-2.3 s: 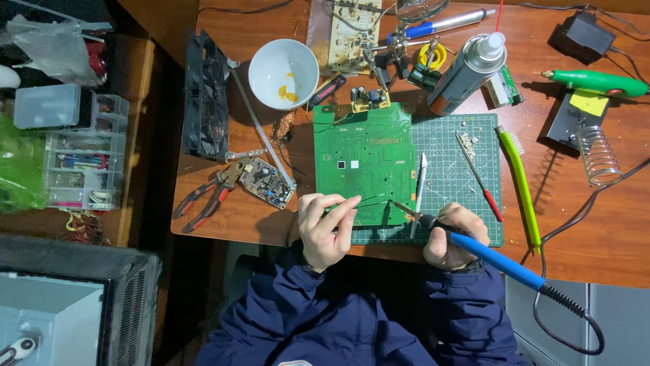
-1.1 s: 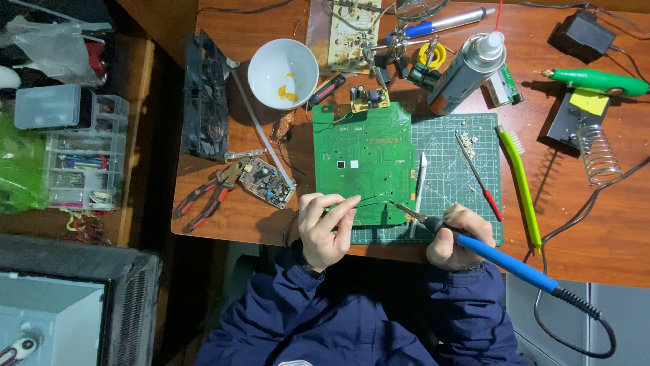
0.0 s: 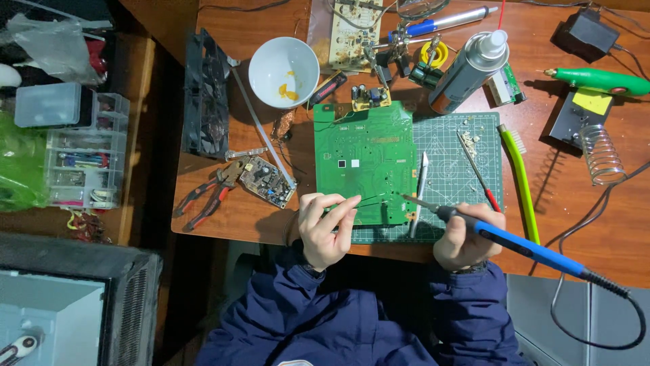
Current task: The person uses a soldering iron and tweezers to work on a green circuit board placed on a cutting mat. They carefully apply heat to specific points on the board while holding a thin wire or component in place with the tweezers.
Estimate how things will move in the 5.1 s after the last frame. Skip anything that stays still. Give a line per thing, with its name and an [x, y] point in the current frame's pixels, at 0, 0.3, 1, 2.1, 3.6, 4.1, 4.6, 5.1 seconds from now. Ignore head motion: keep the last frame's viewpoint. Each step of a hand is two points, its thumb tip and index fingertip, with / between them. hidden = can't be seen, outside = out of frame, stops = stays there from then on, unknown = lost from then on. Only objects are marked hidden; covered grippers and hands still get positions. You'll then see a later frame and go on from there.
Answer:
blue soldering iron: [508, 240] [501, 240] [496, 240] [497, 242] [486, 251] [488, 253] [485, 251] [491, 255]
right hand: [459, 220]/[467, 209] [445, 218]/[454, 213] [444, 215]/[450, 212] [445, 219]/[450, 214] [434, 222]/[442, 217] [437, 225]/[445, 218] [434, 224]/[441, 217] [439, 228]/[446, 219]

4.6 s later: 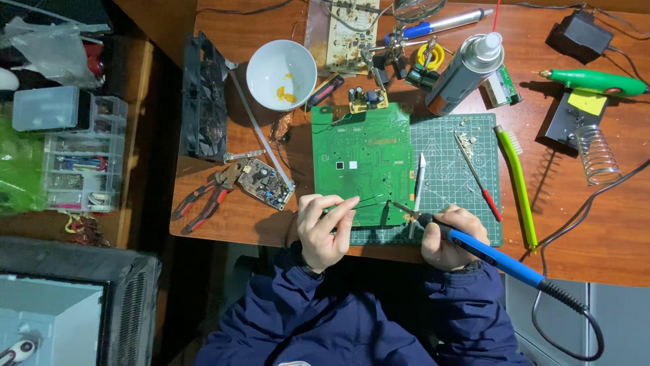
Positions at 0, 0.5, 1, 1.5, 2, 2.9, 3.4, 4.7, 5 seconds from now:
blue soldering iron: [482, 251] [489, 255] [493, 254] [492, 251] [487, 253] [485, 251] [489, 254] [500, 245] [497, 244]
right hand: [431, 224]/[438, 218] [437, 228]/[444, 220] [442, 227]/[451, 221] [438, 226]/[445, 220] [434, 227]/[442, 220] [432, 227]/[439, 222] [438, 228]/[445, 223] [448, 221]/[456, 220] [443, 222]/[451, 220]

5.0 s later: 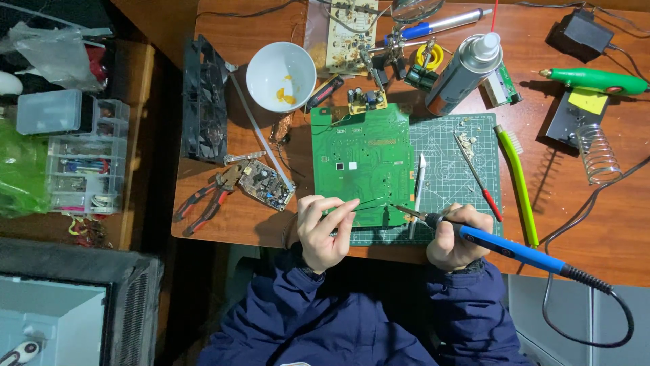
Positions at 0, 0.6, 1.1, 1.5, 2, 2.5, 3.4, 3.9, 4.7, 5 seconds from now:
blue soldering iron: [498, 244] [491, 244] [485, 248] [484, 247] [494, 251] [488, 249] [497, 256] [508, 251] [514, 233] [516, 222]
right hand: [443, 223]/[451, 220] [439, 221]/[446, 221] [434, 223]/[443, 221] [432, 223]/[443, 219] [444, 227]/[451, 222] [438, 229]/[446, 222] [445, 231]/[455, 225] [460, 226]/[469, 223] [477, 214]/[475, 210] [486, 209]/[477, 203]

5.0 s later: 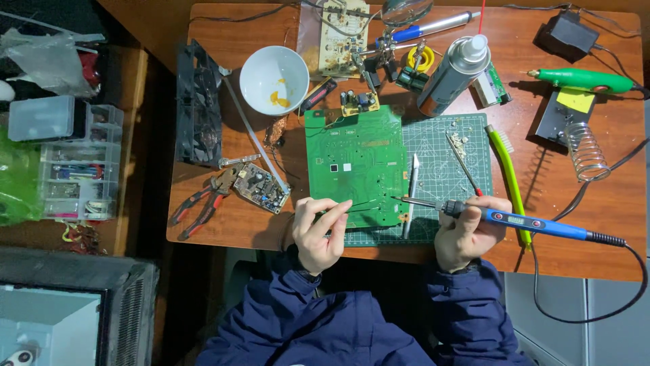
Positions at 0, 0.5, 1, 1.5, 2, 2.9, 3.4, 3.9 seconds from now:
blue soldering iron: [508, 220] [502, 246] [499, 242] [505, 243] [529, 237] [522, 250] [525, 249] [530, 251]
thin dark tweezers: [352, 206] [353, 206] [353, 205] [357, 210] [403, 224] [419, 193] stops
left hand: [341, 212]/[350, 204] [343, 212]/[352, 203] [343, 212]/[352, 203] [347, 215]/[356, 207] [393, 229]/[403, 219] [414, 194]/[415, 192] stops
right hand: [478, 208]/[469, 202] [461, 225]/[460, 223] [461, 220]/[464, 218] [493, 232]/[495, 221] [522, 227]/[540, 211] [511, 240]/[511, 221] [512, 236]/[511, 217] [518, 237]/[518, 220]

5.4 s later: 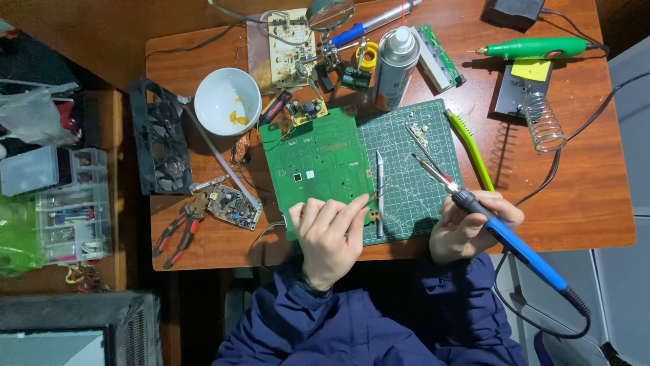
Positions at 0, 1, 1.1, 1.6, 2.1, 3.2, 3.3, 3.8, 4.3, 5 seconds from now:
blue soldering iron: [500, 232] [498, 220] [494, 221] [485, 234] [472, 242] [462, 241] [459, 241] stops
thin dark tweezers: [372, 198] [331, 219] [329, 218] [328, 218] [326, 217] stops
left hand: [366, 206]/[369, 197] [327, 225]/[328, 216] [327, 226]/[328, 218] [325, 224]/[327, 216] [324, 223]/[325, 216] stops
right hand: [487, 220]/[488, 202] [482, 207]/[483, 189] [479, 209]/[481, 191] [441, 213]/[455, 201] [422, 224]/[428, 220] [411, 223]/[419, 219] stops

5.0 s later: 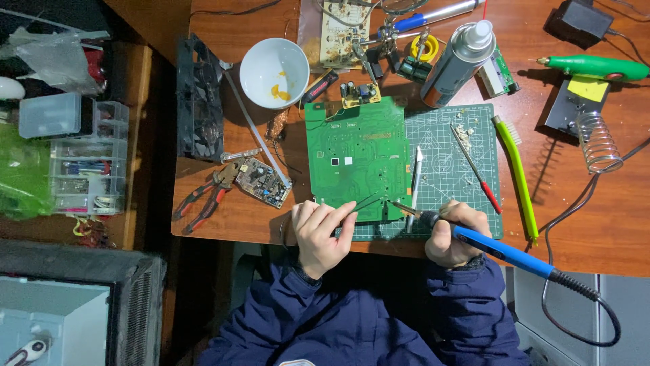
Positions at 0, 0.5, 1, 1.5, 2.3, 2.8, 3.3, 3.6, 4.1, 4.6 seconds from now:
blue soldering iron: [489, 245] [487, 244] [487, 244] [487, 244] [491, 242] [492, 243] [490, 242] [491, 242] [491, 239] [509, 228]
right hand: [440, 222]/[446, 220] [439, 221]/[446, 219] [439, 222]/[444, 219] [439, 221]/[444, 217] [438, 218]/[445, 216] [442, 219]/[447, 218] [440, 218]/[446, 217] [441, 218]/[446, 218] [440, 215]/[446, 216] [463, 207]/[463, 209]

